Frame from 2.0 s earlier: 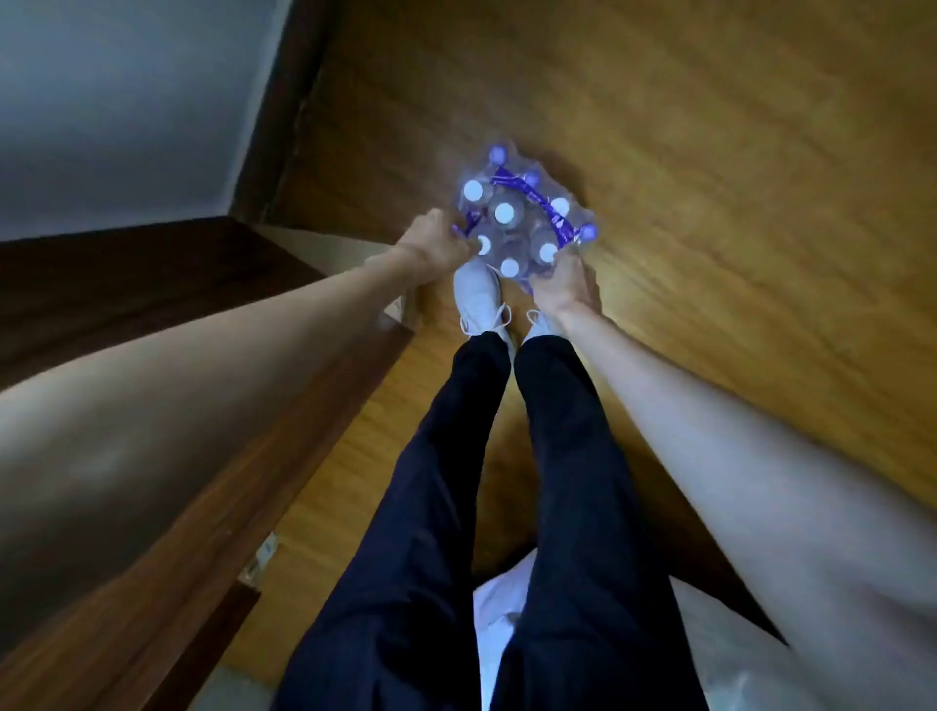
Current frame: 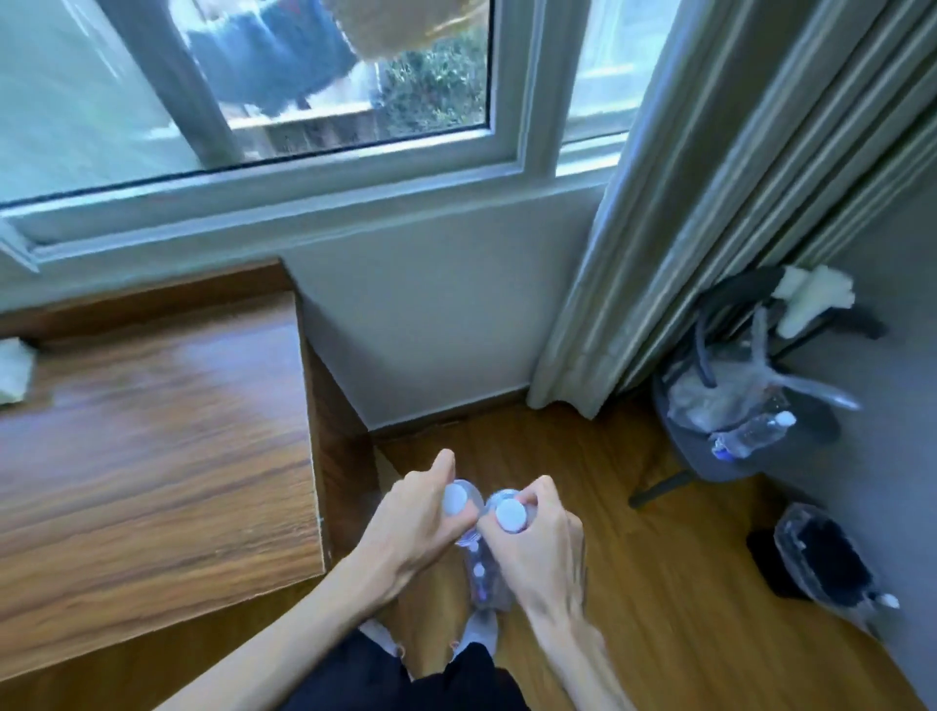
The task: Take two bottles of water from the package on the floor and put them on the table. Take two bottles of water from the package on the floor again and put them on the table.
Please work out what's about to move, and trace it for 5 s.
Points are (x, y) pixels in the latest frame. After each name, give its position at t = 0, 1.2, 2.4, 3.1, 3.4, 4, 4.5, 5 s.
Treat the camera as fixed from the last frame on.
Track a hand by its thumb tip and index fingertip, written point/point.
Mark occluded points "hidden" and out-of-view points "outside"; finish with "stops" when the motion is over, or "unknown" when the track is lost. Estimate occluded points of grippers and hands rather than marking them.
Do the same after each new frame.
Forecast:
water bottle with white cap and blue label: (461, 506) outside outside outside outside stops
water bottle with white cap and blue label: (507, 513) outside outside outside outside stops
left hand: (477, 506)/(452, 487) outside outside outside outside outside (210, 525)/(261, 463) (427, 515)/(449, 472)
right hand: (484, 513)/(512, 505) outside outside outside outside outside/(43, 541) (243, 594)/(326, 560) (451, 577)/(503, 567)

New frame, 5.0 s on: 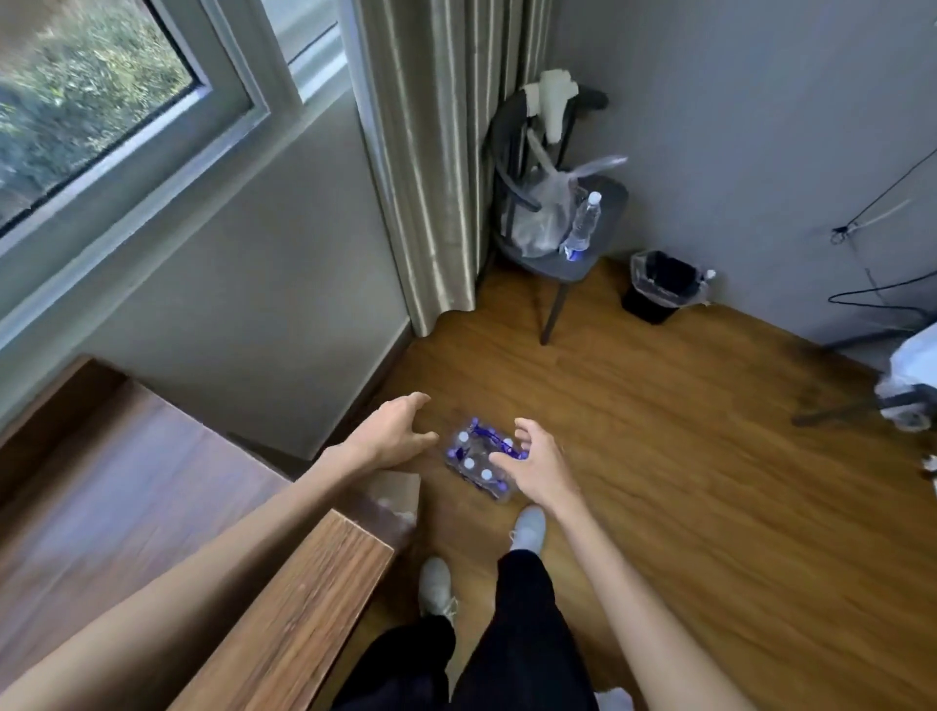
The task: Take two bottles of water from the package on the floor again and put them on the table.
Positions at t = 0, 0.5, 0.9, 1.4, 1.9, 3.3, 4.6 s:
water bottle with white cap and blue label: (470, 465) (470, 465) (470, 465) (476, 458) (491, 428) outside outside
water bottle with white cap and blue label: (486, 475) (486, 475) (486, 475) (488, 469) (511, 433) outside outside
left hand: (437, 435)/(424, 396) (480, 426)/(466, 419) (481, 451)/(475, 451) (474, 462)/(469, 450) (497, 431)/(481, 423) outside outside
right hand: (490, 458)/(515, 424) (512, 432)/(522, 417) (491, 466)/(497, 460) (483, 467)/(494, 457) (507, 434)/(514, 427) outside outside

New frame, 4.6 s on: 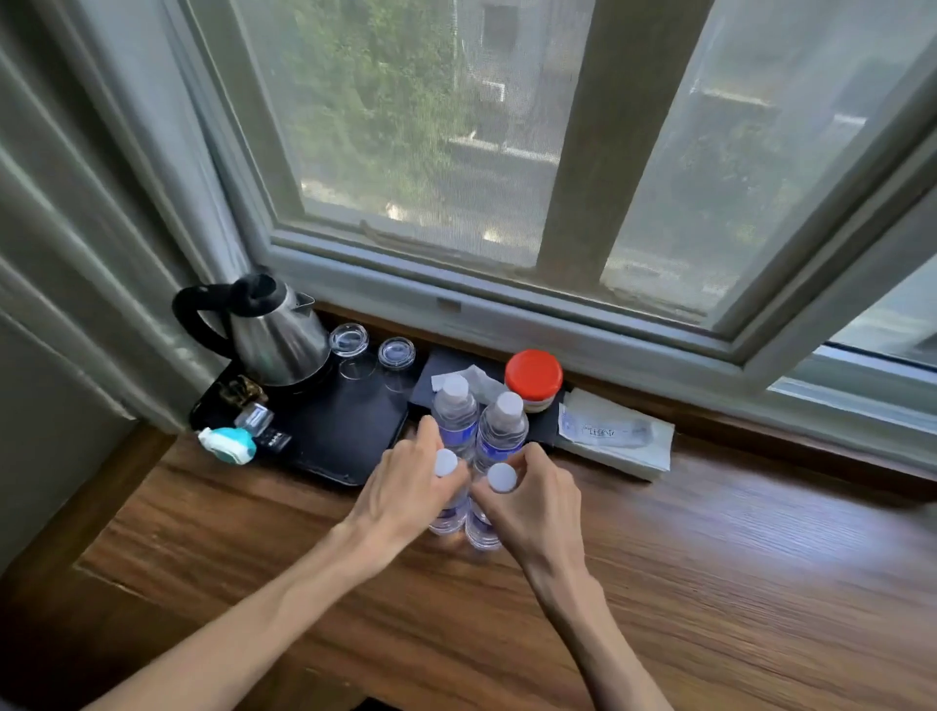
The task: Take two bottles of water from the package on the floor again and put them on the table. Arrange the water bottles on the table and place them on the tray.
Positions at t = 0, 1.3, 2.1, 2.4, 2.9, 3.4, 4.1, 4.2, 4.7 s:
water bottle with white cap and blue label: (448, 498) (431, 460) (421, 467) (343, 441) (307, 367) (317, 340) (310, 335) stops
water bottle with white cap and blue label: (489, 512) (480, 480) (473, 488) (402, 460) (338, 374) (349, 351) (342, 345) stops
left hand: (466, 461)/(436, 454) (443, 492)/(414, 424) (449, 498)/(428, 455) (384, 474)/(364, 432) (341, 407)/(322, 386) (353, 385)/(333, 361) (390, 480)/(387, 433) (426, 472)/(417, 423) (468, 458)/(452, 424)
right hand: (478, 476)/(508, 479) (463, 493)/(528, 453) (445, 506)/(476, 483) (379, 477)/(420, 454) (327, 398)/(358, 390) (349, 382)/(375, 374) (428, 486)/(456, 471) (454, 480)/(508, 470) (468, 454)/(504, 435)

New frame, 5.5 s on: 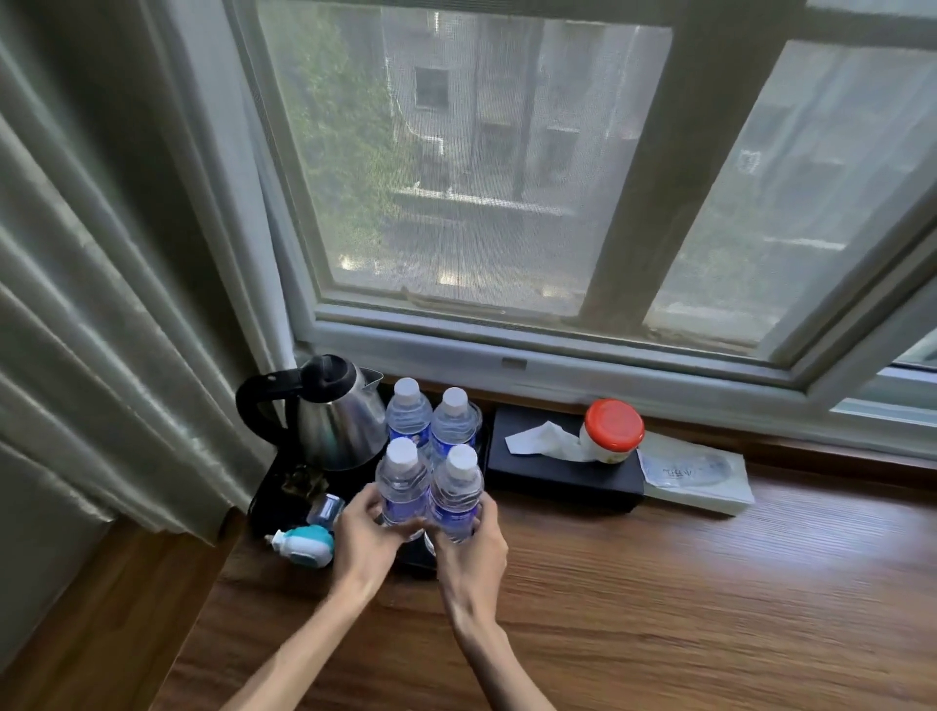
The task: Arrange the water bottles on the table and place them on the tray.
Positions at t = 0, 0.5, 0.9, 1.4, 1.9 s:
water bottle with white cap and blue label: (403, 487) (399, 470) stops
water bottle with white cap and blue label: (457, 494) (446, 485) (446, 474) stops
left hand: (431, 530)/(406, 497) (421, 504)/(401, 482) (423, 505)/(402, 480) (420, 505)/(398, 483) (420, 504)/(392, 478)
right hand: (422, 524)/(461, 491) (417, 502)/(459, 474) (424, 500)/(463, 465) (420, 500)/(462, 468) (416, 500)/(451, 473)

